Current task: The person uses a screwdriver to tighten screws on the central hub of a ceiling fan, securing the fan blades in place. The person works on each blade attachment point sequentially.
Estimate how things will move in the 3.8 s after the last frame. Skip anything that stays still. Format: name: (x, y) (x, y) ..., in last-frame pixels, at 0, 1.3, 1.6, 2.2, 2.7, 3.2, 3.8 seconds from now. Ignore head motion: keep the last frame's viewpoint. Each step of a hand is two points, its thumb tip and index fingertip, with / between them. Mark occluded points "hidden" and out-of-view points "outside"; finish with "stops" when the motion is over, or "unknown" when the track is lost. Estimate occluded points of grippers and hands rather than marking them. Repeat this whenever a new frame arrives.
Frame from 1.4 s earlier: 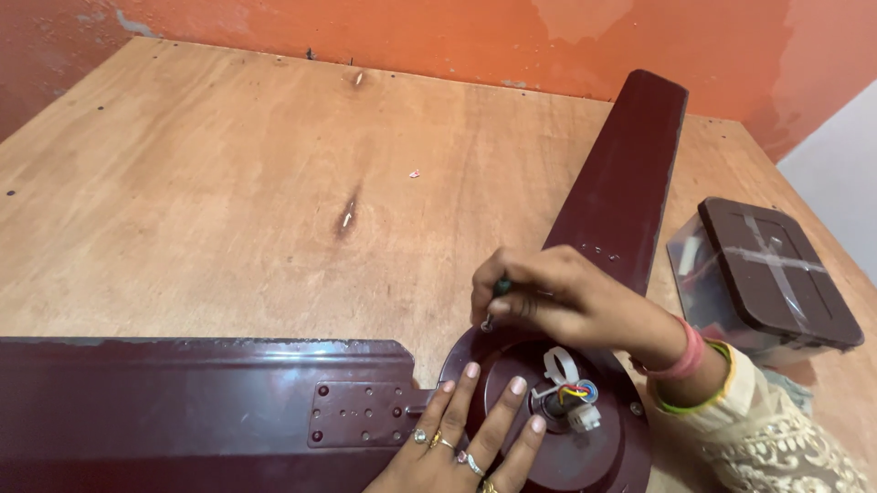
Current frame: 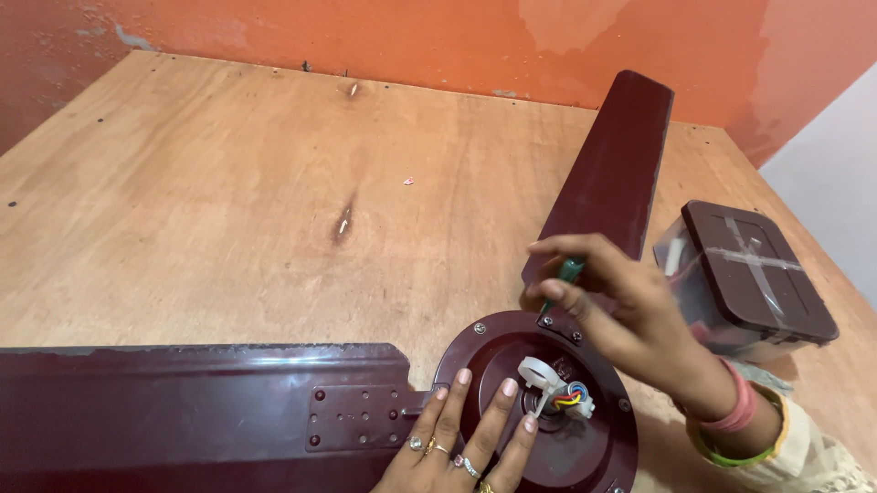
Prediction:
green-handled screwdriver: (562, 282) (536, 356) (538, 355) (542, 356) (622, 283) (594, 287) (587, 291)
maroon ceiling fan: (537, 401) (519, 418) (521, 417) (521, 411) (524, 408) stops
left hand: (508, 467)/(523, 415) outside/(513, 417) outside/(512, 416) outside/(517, 413) outside/(520, 416) (514, 468)/(523, 413) (516, 465)/(524, 413)
right hand: (550, 289)/(536, 252) (505, 380)/(512, 353) (509, 379)/(514, 359) (513, 381)/(517, 353) (633, 272)/(608, 251) (606, 280)/(593, 256) (594, 284)/(578, 257)

